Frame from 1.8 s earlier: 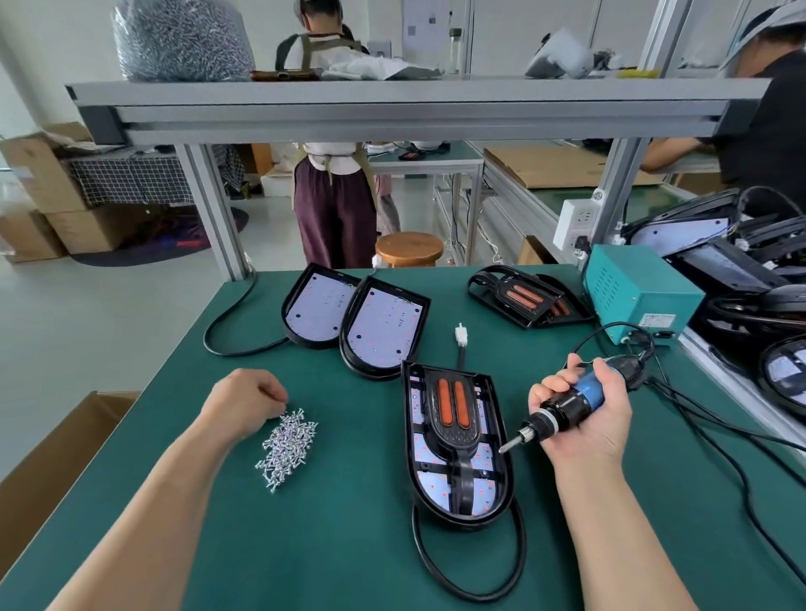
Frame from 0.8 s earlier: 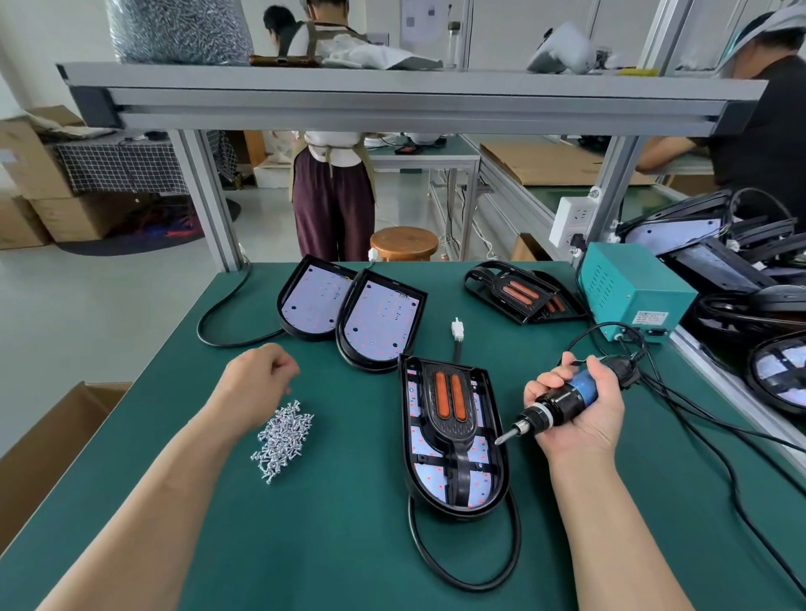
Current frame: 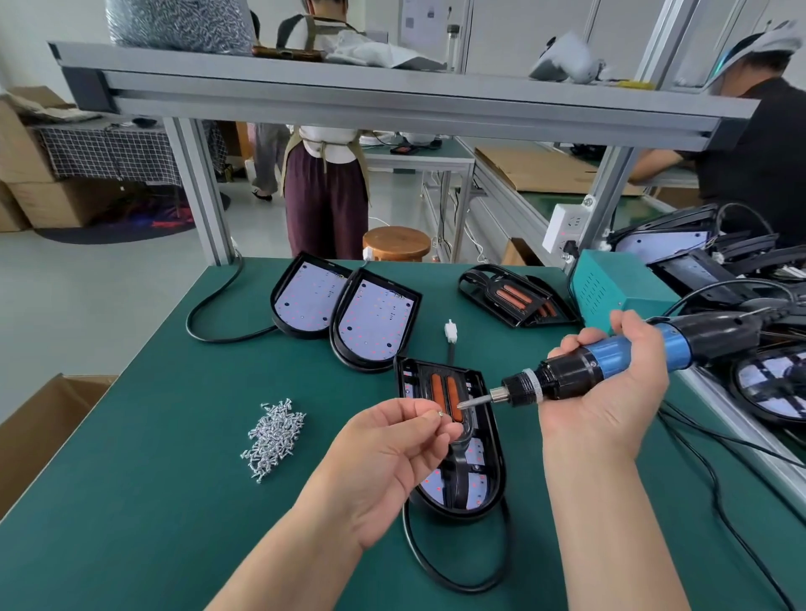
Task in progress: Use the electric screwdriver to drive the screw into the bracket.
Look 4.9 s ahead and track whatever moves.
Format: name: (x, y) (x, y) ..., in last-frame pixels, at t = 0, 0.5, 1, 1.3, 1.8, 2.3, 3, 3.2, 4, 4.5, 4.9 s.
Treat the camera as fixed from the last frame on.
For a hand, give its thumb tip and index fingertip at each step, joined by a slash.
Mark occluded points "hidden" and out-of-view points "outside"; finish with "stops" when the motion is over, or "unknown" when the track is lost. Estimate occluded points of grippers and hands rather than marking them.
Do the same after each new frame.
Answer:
blue and black electric screwdriver: (611, 358) (601, 357) (584, 366) (580, 371) (586, 344) (517, 328) (486, 323) (491, 332) (546, 311) (571, 377) (568, 381)
small silver screw: (445, 415) (446, 417) (446, 420) (438, 423) (443, 438) (430, 450) (423, 454) hidden hidden hidden hidden
left hand: (438, 422)/(440, 419) (441, 425)/(439, 419) (437, 423)/(447, 424) (444, 425)/(442, 387) (400, 367)/(383, 380) (443, 399)/(419, 392) (436, 403)/(423, 395) (438, 401)/(421, 394) (440, 397)/(423, 391) (438, 387)/(416, 385) (273, 372)/(281, 374)
right hand: (613, 309)/(610, 321) (606, 320)/(596, 339) (581, 332)/(581, 341) (576, 332)/(574, 343) (558, 310)/(570, 317) (478, 310)/(494, 302) (441, 320)/(457, 305) (442, 327)/(463, 322) (506, 303)/(503, 279) (577, 342)/(562, 346) (572, 348)/(556, 354)

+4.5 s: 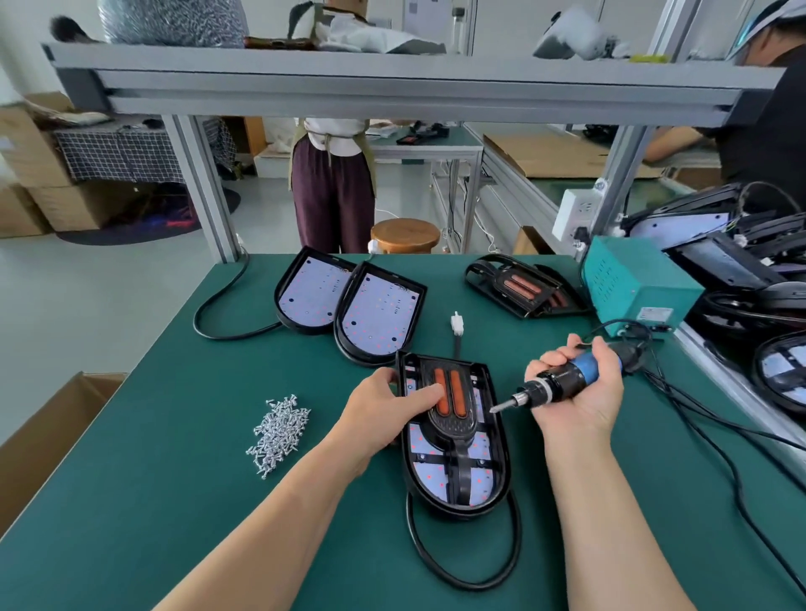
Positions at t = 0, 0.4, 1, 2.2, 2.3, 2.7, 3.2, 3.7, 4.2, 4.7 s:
blue and black electric screwdriver: (582, 369) (579, 374) (579, 375) (617, 337) (617, 336) (618, 327) (591, 268) (504, 241) (471, 241) (456, 244)
small silver screw: hidden hidden hidden (460, 389) (460, 390) (463, 395) (447, 379) (424, 363) (410, 364) (409, 361)
left hand: (442, 382)/(421, 380) (278, 368)/(285, 371) (268, 406)/(274, 401) (459, 401)/(463, 391) (462, 401)/(465, 391) (457, 403)/(467, 395) (445, 395)/(427, 354) (453, 394)/(415, 372) (448, 391)/(407, 353) (450, 391)/(409, 354)
right hand: (587, 333)/(571, 337) (582, 339)/(565, 345) (581, 340)/(564, 345) (611, 294)/(602, 306) (611, 293)/(603, 305) (598, 286)/(605, 298) (566, 237)/(578, 240) (479, 229)/(496, 225) (447, 233)/(462, 228) (430, 243)/(444, 231)

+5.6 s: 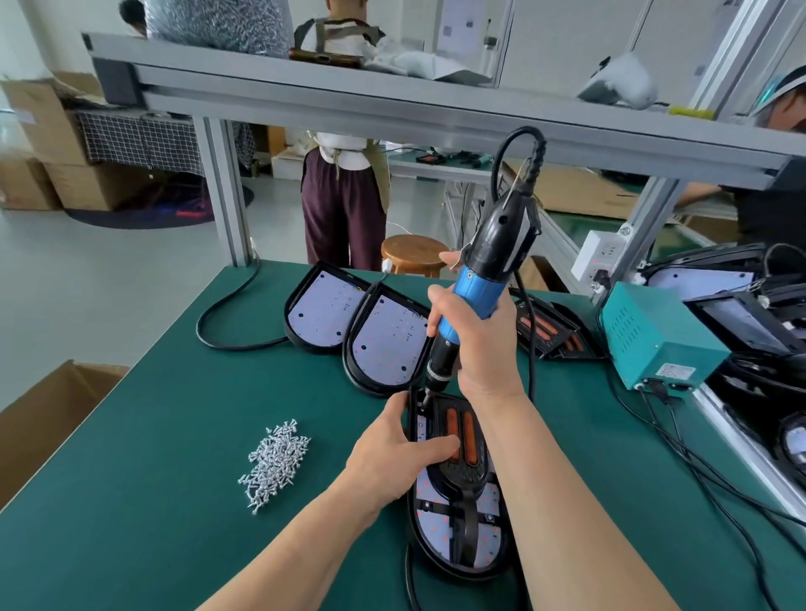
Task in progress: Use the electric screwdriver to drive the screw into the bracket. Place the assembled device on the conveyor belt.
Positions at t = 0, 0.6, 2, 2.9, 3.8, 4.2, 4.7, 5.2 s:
blue and black electric screwdriver: (475, 294) (598, 302) (599, 433) stops
assembled black device with orange strips: (460, 479) (462, 480) (454, 479) (493, 449) outside outside outside outside
left hand: (459, 439)/(425, 388) (459, 443)/(436, 401) (428, 428)/(426, 413) (404, 405)/(402, 399) (422, 436)/(417, 419) (484, 445)/(479, 430) stops
right hand: (435, 287)/(444, 266) (559, 275)/(567, 294) (523, 402)/(533, 403) (484, 424)/(512, 394) outside outside outside outside

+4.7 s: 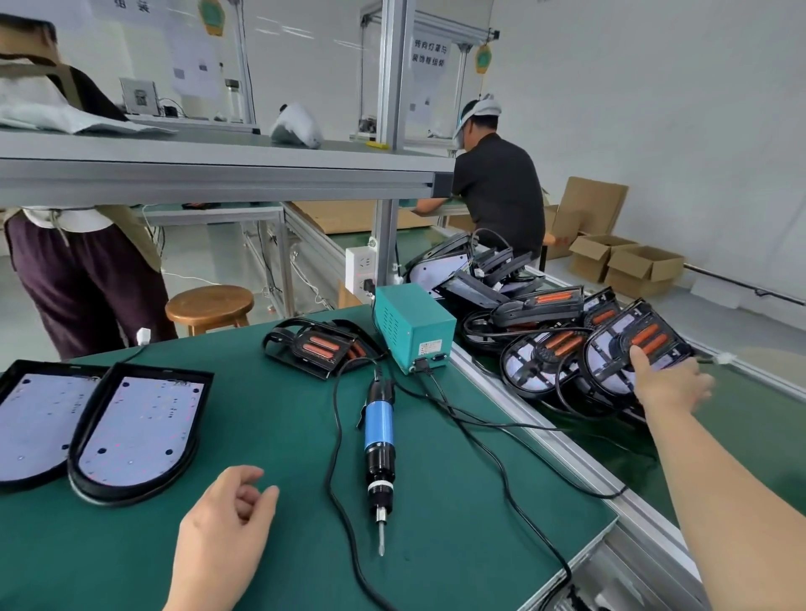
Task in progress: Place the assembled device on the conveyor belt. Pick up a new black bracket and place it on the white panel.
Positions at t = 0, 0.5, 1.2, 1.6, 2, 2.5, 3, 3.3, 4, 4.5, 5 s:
assembled black device with orange strips: (633, 350) (634, 362) (625, 369) (625, 369) hidden hidden hidden hidden hidden hidden hidden
black housing with white panel: (141, 431) (141, 431) (141, 431) (141, 431) (141, 431) (139, 427) (168, 430) (184, 449) (213, 481) (213, 484) (227, 485)
black bracket with orange strips: (309, 349) (309, 349) (309, 349) (309, 349) (309, 349) (307, 352) (297, 366) (292, 376) (278, 362) (325, 360) (219, 442)
left hand: (275, 495)/(267, 482) (273, 494)/(267, 481) (270, 491)/(265, 479) (256, 496)/(263, 483) (165, 509)/(137, 473) (163, 484)/(137, 473) (169, 479)/(169, 476) (188, 518)/(182, 499) (151, 504)/(128, 477) (157, 508)/(167, 470) (153, 496)/(155, 472)
right hand: (636, 349)/(688, 371) (630, 357)/(684, 370) (410, 366)/(439, 333) (253, 442)/(276, 411) (281, 400)/(298, 368) (276, 393)/(301, 372) (289, 411)/(295, 404) (288, 406)/(296, 395) (303, 392)/(299, 390) (339, 364)/(346, 348) (254, 409)/(246, 381)

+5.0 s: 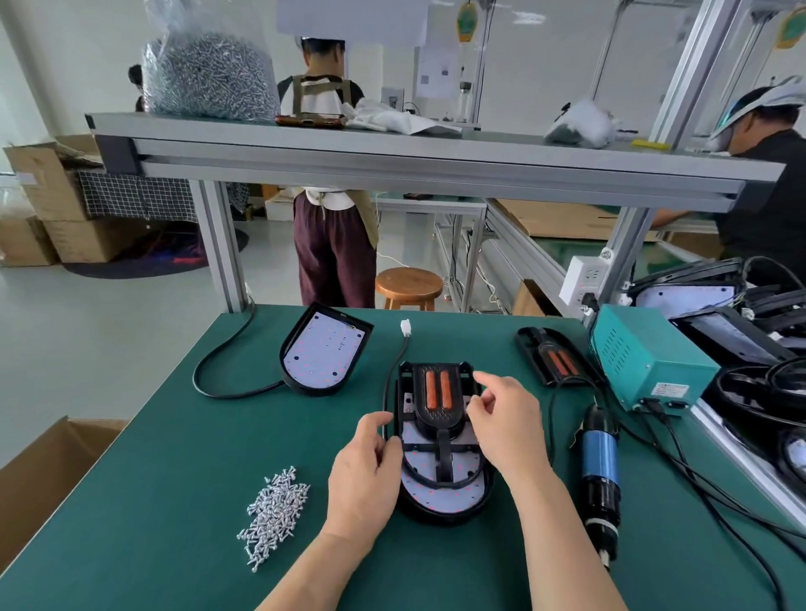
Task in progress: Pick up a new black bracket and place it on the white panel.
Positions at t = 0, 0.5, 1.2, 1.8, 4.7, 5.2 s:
blue and black electric screwdriver: (600, 459) (600, 459) (600, 459) (600, 459) hidden (535, 392)
black housing with white panel: (443, 454) (445, 457) (445, 457) (445, 505) (445, 551) (445, 551)
black bracket with orange strips: (440, 413) (444, 418) (444, 434) (442, 476) (442, 525) (442, 525)
left hand: (391, 438)/(395, 419) (386, 431)/(395, 419) (399, 439)/(395, 429) (386, 449)/(380, 474) unknown
right hand: (474, 395)/(470, 366) (483, 405)/(480, 364) (459, 391)/(477, 369) (457, 430)/(468, 399) unknown

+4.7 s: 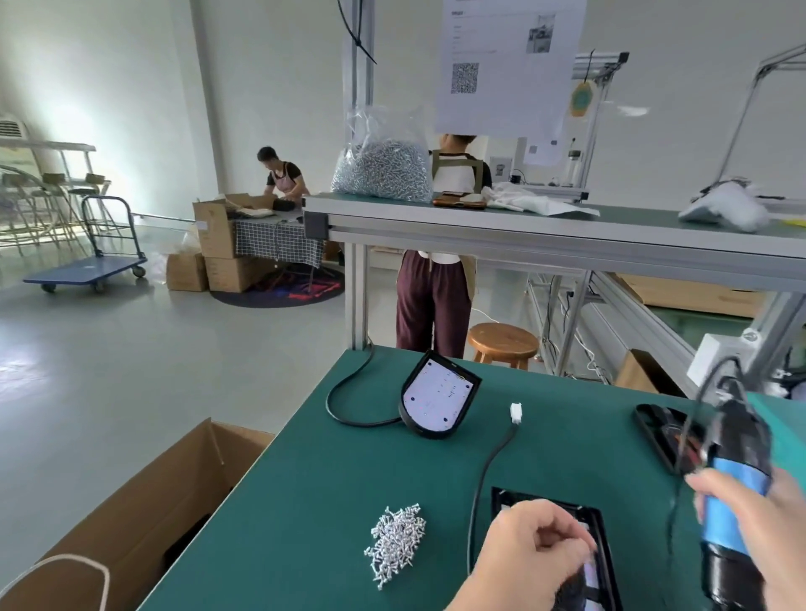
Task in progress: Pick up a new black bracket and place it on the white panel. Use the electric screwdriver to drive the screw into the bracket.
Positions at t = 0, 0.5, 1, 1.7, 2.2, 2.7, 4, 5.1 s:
blue and black electric screwdriver: hidden (666, 475) (684, 486) (791, 474) (764, 485) (740, 495) (667, 406) (650, 423)
black housing with white panel: (582, 554) (582, 554) (582, 554) (582, 554) (582, 554) (582, 554) (590, 601) (591, 584)
black bracket with orange strips: (573, 590) (573, 590) (573, 590) (573, 590) (573, 590) (573, 590) (540, 572) (536, 579)
small silver screw: hidden hidden hidden (586, 518) (588, 523) (579, 513) (599, 532) (596, 534)

